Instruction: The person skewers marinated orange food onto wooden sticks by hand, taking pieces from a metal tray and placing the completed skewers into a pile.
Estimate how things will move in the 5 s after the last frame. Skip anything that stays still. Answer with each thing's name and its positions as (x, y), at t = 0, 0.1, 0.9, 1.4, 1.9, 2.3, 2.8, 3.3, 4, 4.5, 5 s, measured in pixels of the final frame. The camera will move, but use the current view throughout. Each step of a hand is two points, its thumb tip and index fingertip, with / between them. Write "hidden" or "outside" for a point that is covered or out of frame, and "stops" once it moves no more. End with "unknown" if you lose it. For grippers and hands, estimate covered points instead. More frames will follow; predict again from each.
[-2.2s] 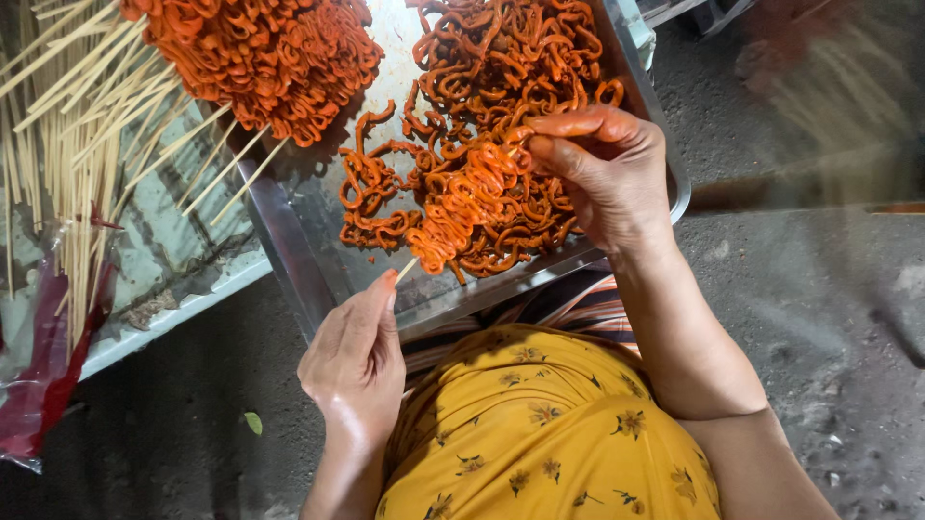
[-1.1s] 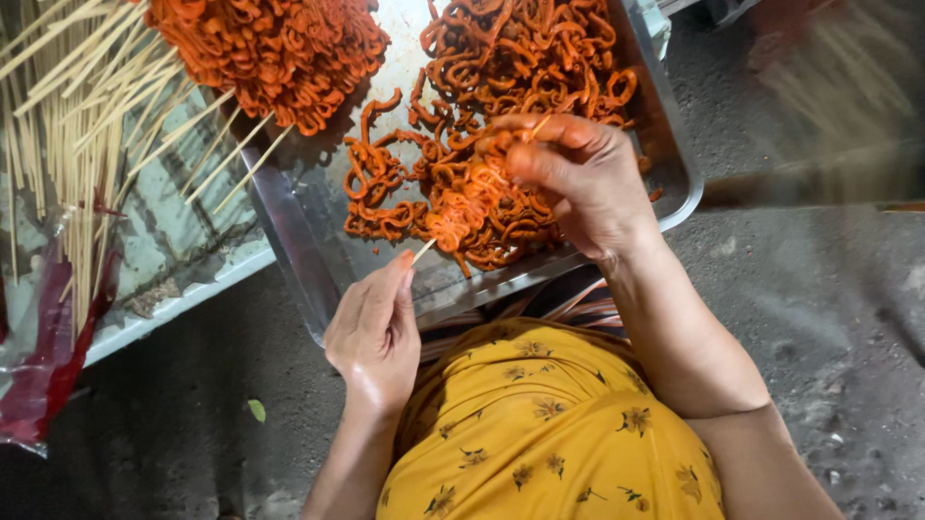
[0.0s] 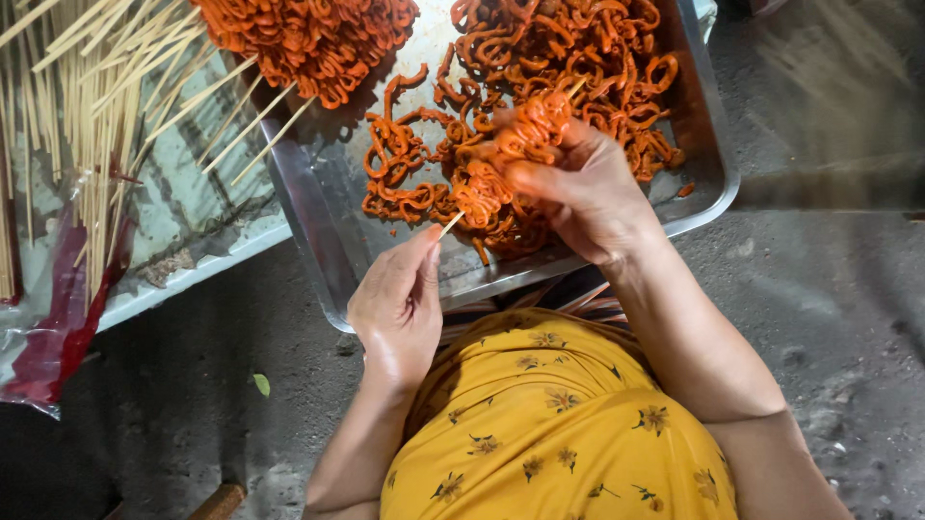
wooden skewer with orange food: (509, 162) (514, 158) (517, 154) (514, 156) (510, 158) (509, 161) (509, 160) (508, 166) (506, 166) (499, 164) (490, 168)
right hand: (516, 174)/(511, 117) (515, 196)/(499, 133) (469, 179)/(467, 138) (515, 143)/(514, 131) (557, 105)/(525, 92) (538, 113)/(527, 97) (553, 139)/(528, 102) (546, 93)/(520, 80) (491, 176)/(487, 112) (611, 76)/(533, 91) (541, 153)/(520, 132)

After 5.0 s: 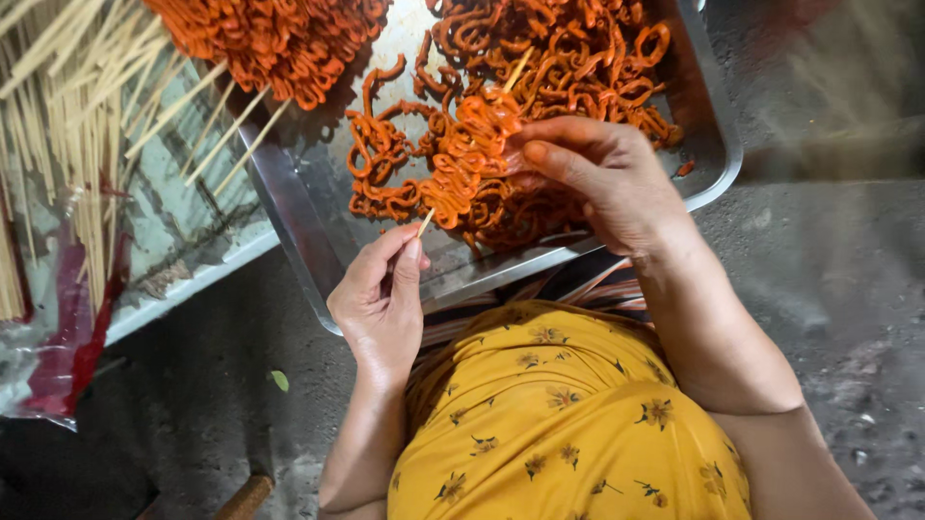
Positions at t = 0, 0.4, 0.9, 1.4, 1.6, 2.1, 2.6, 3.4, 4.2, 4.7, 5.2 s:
wooden skewer with orange food: (471, 156) (368, 131) (369, 134) (371, 135) (376, 135) (376, 137) (377, 136) (402, 131) (436, 158) (459, 171) (458, 173)
orange marinated food strand: hidden hidden hidden hidden hidden hidden hidden hidden (529, 154) (542, 113) (530, 110)
left hand: (415, 243)/(413, 224) (338, 232)/(331, 217) (341, 231)/(337, 219) (343, 232)/(335, 218) (345, 230)/(337, 216) (344, 228)/(338, 216) (348, 225)/(342, 214) (364, 218)/(359, 205) (385, 229)/(377, 218) (397, 242)/(391, 231) (393, 244)/(386, 229)
right hand: (522, 138)/(499, 116) (632, 91)/(631, 63) (453, 171)/(463, 156) (617, 157)/(613, 140) (635, 121)/(629, 108) (534, 162)/(530, 147) (563, 160)/(559, 133) (501, 177)/(505, 158) (521, 144)/(512, 127) (551, 96)/(538, 89) (557, 88)/(544, 80)

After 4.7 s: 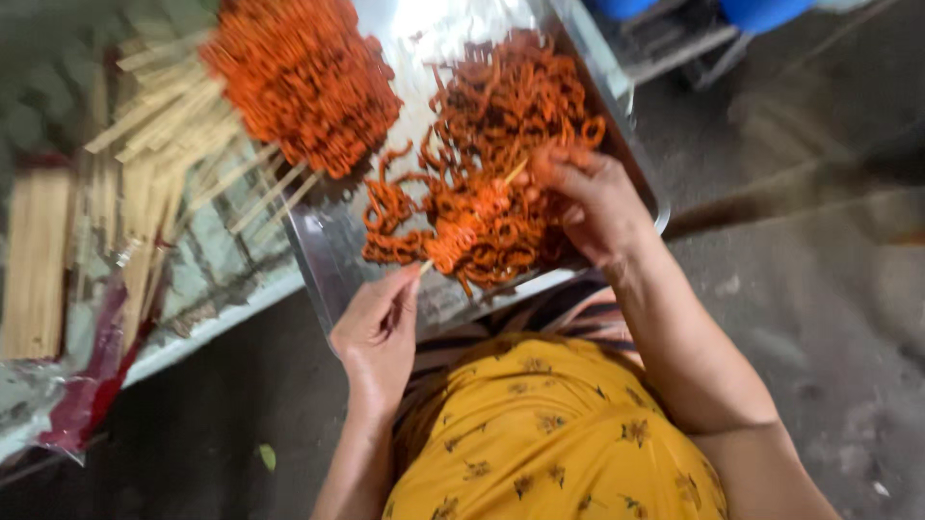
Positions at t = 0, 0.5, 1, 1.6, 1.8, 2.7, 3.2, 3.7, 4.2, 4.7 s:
orange marinated food strand: (538, 176) (528, 173) (537, 170) (533, 179) (530, 178) (518, 174) (517, 170) (516, 166) (501, 172) (505, 181)
left hand: (413, 280)/(408, 270) (410, 282)/(405, 267) (404, 292)/(403, 279) (401, 290)/(399, 275) (403, 296)/(401, 278) (412, 294)/(404, 282) (408, 294)/(404, 282) stops
right hand: (545, 163)/(535, 158) (549, 157)/(539, 151) (547, 161)/(541, 149) (553, 158)/(544, 149) (551, 159)/(543, 152) (550, 161)/(533, 151) (546, 169)/(542, 155) (541, 174)/(543, 152) (523, 192)/(522, 171) (527, 183)/(514, 155)

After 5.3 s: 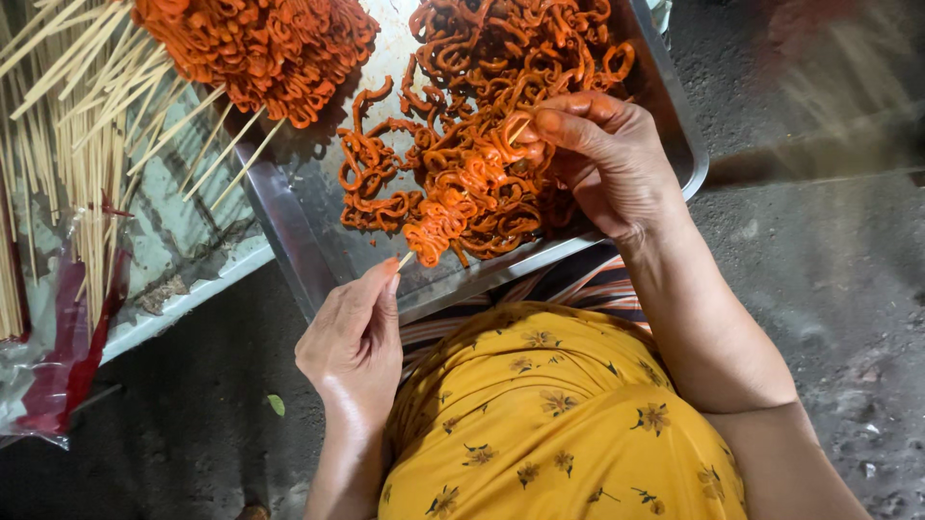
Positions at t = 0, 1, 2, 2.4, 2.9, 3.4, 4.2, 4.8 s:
wooden skewer with orange food: (465, 192) (476, 198) (483, 188) (482, 185) (442, 164) (465, 168) (472, 164) (486, 171)
left hand: (390, 277)/(384, 262) (398, 286)/(396, 268) (410, 271)/(405, 257) (412, 270)/(409, 257) (401, 265)/(414, 251) (414, 267)/(427, 255) (417, 264)/(420, 245) (429, 264)/(426, 246)
right hand: (556, 120)/(548, 108) (552, 137)/(549, 120) (509, 179)/(507, 133) (503, 166)/(502, 108) (547, 181)/(542, 166) (484, 199)/(487, 179) (493, 189)/(496, 173) (491, 169)/(480, 158)

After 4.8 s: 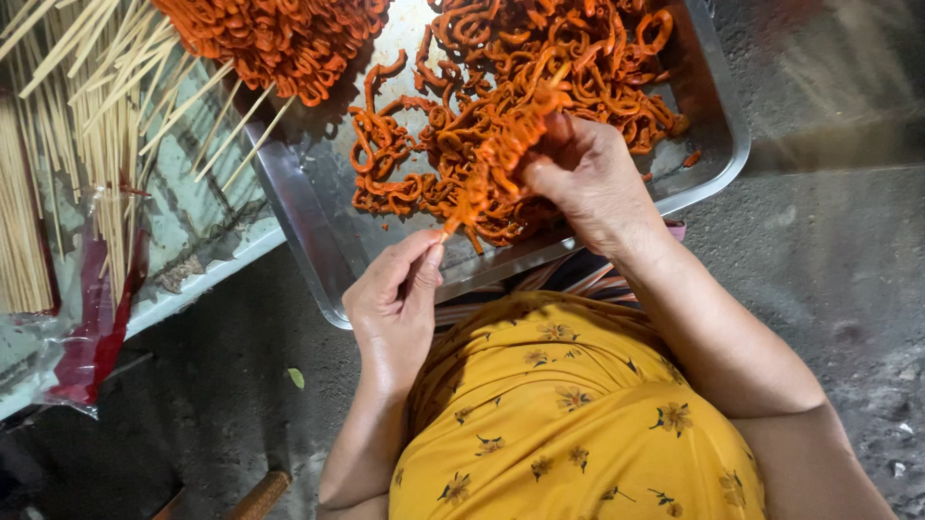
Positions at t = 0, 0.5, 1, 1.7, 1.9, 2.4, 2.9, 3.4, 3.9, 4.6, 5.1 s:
wooden skewer with orange food: (500, 156) (499, 155) (506, 152) (495, 150) (497, 153) (504, 167) (491, 148) (487, 151) (502, 172) (486, 170) (477, 170)
left hand: (439, 253)/(437, 234) (436, 250)/(432, 234) (444, 249)/(440, 233) (424, 249)/(417, 234) (423, 248)/(416, 236) (433, 258)/(427, 245) (412, 249)/(403, 234) (412, 250)/(402, 235) (434, 253)/(429, 239) (425, 257)/(420, 241) (413, 253)/(408, 236)
right hand: (506, 154)/(495, 142) (506, 171)/(508, 154) (528, 150)/(520, 170) (510, 173)/(506, 155) (510, 172)/(506, 151) (500, 189)/(503, 152) (547, 168)/(534, 137) (538, 171)/(525, 141) (518, 195)/(503, 139) (565, 160)/(559, 143) (566, 135)/(556, 118)

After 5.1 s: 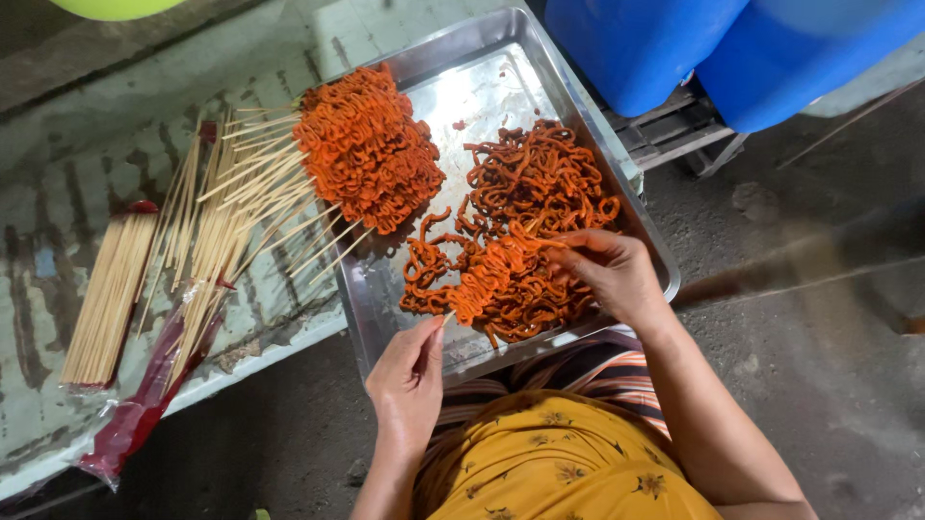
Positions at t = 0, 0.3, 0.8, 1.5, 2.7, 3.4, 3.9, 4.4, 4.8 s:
wooden skewer with orange food: (491, 274) (487, 276) (505, 274) (504, 277) (511, 276) (511, 282) (504, 282) (454, 268) (465, 272)
orange marinated food strand: (546, 246) (552, 239) (551, 227) (548, 233) (558, 234) (555, 246) (536, 246) (525, 239) (530, 220)
left hand: (440, 332)/(437, 318) (435, 333)/(432, 320) (442, 336)/(440, 324) (442, 340)/(440, 325) (451, 344)/(449, 327) (449, 344)/(452, 324) (453, 335)/(457, 327) (413, 338)/(408, 325) (423, 341)/(420, 326)
right hand: (555, 256)/(548, 245) (580, 246)/(583, 234) (571, 226)/(570, 214) (568, 230)/(568, 218) (564, 231)/(567, 228) (559, 239)/(558, 238) (547, 247)/(542, 229) (543, 258)/(536, 249) (576, 222)/(572, 224)

